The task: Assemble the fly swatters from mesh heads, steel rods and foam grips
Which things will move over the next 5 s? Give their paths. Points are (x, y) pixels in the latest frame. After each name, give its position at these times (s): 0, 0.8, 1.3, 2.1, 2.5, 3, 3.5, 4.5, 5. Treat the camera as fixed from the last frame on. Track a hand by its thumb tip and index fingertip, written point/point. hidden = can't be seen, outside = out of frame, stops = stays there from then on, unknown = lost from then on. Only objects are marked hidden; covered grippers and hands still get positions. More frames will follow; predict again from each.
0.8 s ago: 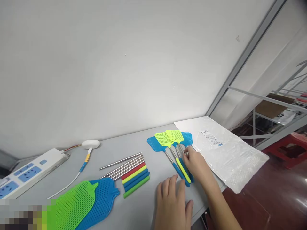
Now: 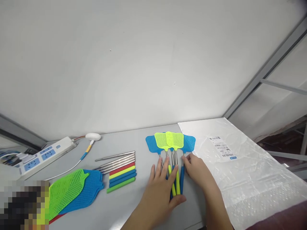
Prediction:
yellow fly swatter: (176, 155) (166, 145) (168, 145) (169, 147) (169, 147) (169, 147) (171, 148) (168, 152) (168, 152)
yellow fly swatter: (167, 155) (157, 146) (158, 145) (160, 146) (160, 146) (160, 147) (160, 146) (161, 149) (161, 149)
blue fly swatter: (160, 157) (151, 148) (151, 148) (154, 150) (154, 150) (155, 150) (155, 150) stops
blue fly swatter: (173, 158) (164, 149) (165, 148) (166, 150) stops
blue fly swatter: (184, 158) (172, 147) (174, 147) (174, 150) (174, 150) (176, 152) stops
left hand: (184, 195)/(178, 166) (171, 169)/(168, 151) (177, 176)/(173, 155) (169, 182)/(166, 159) (169, 181)/(167, 158) (164, 172)/(160, 157) (164, 172)/(161, 157) outside/(72, 221) (63, 229)/(70, 203)
right hand: (184, 155)/(184, 162) (170, 145)/(171, 148) (172, 147)/(174, 151) (173, 147)/(175, 149) (173, 147)/(175, 147) (169, 147)/(172, 152) (172, 148)/(173, 153) (118, 161)/(122, 162) (108, 158)/(111, 158)

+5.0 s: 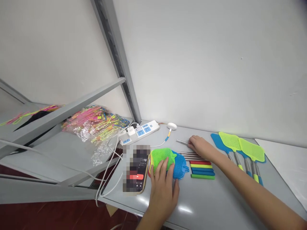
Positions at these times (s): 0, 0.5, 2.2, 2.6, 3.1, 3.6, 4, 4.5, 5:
telescopic steel rod: (187, 144) (276, 167) (237, 170) (225, 174) (222, 178) (215, 178) (216, 179) (219, 184) (146, 182)
green foam grip: (203, 177) (206, 178) (210, 183) (212, 187) hidden hidden hidden hidden (154, 196)
left hand: (173, 181)/(175, 166) (202, 187)/(202, 183) (218, 186)/(218, 179) (221, 186)/(220, 175) (225, 191)/(224, 176) (222, 192)/(220, 178) (223, 192)/(223, 179) (222, 192)/(226, 183) (161, 192)/(153, 180)
right hand: (190, 144)/(190, 145) (266, 168)/(264, 175) (232, 168)/(224, 180) (234, 173)/(222, 173) (221, 169)/(232, 191) (212, 171)/(224, 188) (211, 173)/(222, 189) (212, 178)/(223, 195) (173, 176)/(169, 159)

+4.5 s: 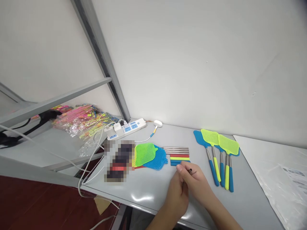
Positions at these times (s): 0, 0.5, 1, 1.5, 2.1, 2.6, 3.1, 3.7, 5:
telescopic steel rod: (188, 172) (120, 171) (117, 175) (144, 185) outside outside outside outside outside
green foam grip: hidden (126, 182) (112, 192) (130, 205) outside outside outside outside hidden
green mesh swatter head: (146, 154) (143, 156) (145, 158) (190, 160) (270, 218) (277, 224) outside outside outside
left hand: (189, 179)/(194, 171) (131, 177)/(127, 168) (117, 183)/(124, 173) (140, 202)/(147, 183) outside outside outside outside outside
right hand: (176, 165)/(184, 179) (146, 165)/(146, 151) (144, 170)/(141, 165) (197, 178)/(200, 176) outside outside outside outside outside

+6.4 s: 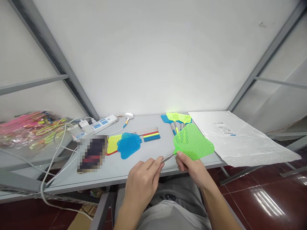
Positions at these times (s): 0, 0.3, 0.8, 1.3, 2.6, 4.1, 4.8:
telescopic steel rod: (167, 159) (168, 160) (170, 164) (166, 163) (186, 157) (196, 155) (204, 152)
green foam grip: hidden hidden hidden hidden hidden (117, 172) (104, 169)
green mesh swatter head: (193, 142) (197, 142) (192, 142) (185, 144) (224, 130) (281, 135) outside
left hand: (160, 167)/(163, 159) (162, 169)/(166, 160) (169, 171)/(171, 170) (164, 169)/(166, 172) (170, 171)/(168, 179) (155, 166)/(154, 165) (142, 163)/(143, 166)
right hand: (178, 152)/(184, 170) (181, 154)/(185, 173) (182, 149)/(184, 156) (172, 153)/(175, 158) (172, 152)/(177, 167) (179, 147)/(181, 162) (207, 140)/(211, 156)

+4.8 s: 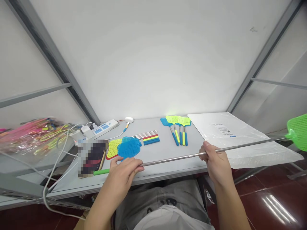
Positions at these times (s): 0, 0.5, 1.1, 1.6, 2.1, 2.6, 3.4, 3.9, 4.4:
telescopic steel rod: (201, 154) (213, 150) (221, 151) (218, 149) (224, 149) (229, 153) (195, 152) (193, 152) (190, 152)
green foam grip: (104, 172) (128, 166) (132, 166) (128, 167) (139, 168) (150, 169) (108, 169) (114, 165) (128, 163)
green mesh swatter head: (300, 132) (297, 133) hidden hidden hidden hidden (282, 136) (271, 138) (254, 139)
left hand: (141, 166)/(142, 169) (135, 167)/(135, 167) (135, 168)/(136, 168) (126, 161)/(128, 165) (139, 159)/(138, 169) (155, 165)/(153, 171) (110, 165)/(107, 166) (119, 160)/(116, 165) (130, 158)/(127, 166)
right hand: (204, 142)/(209, 158) (213, 138)/(214, 152) (200, 144)/(204, 160) (199, 141)/(205, 157) (190, 145)/(194, 161) (181, 152)/(184, 167) (208, 140)/(211, 157) (210, 139)/(211, 154) (193, 143)/(195, 158)

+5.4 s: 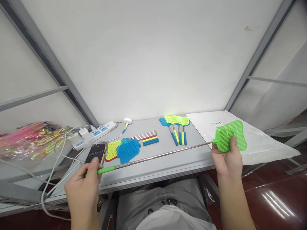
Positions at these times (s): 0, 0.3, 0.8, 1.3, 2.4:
telescopic steel rod: (164, 155) (161, 153) (169, 154) (172, 158) (174, 160)
green foam grip: (101, 171) (115, 165) (128, 164) (125, 169) (161, 170)
green mesh swatter head: (230, 137) (212, 138) (225, 143) (232, 142) (202, 139)
left hand: (98, 160)/(100, 165) (109, 157)/(114, 156) (123, 157)/(128, 159) (127, 160)/(124, 173) (159, 163)/(162, 174)
right hand: (235, 135)/(232, 130) (214, 137)/(210, 131) (219, 140)/(218, 133) (219, 144)/(216, 139) (188, 147)/(180, 145)

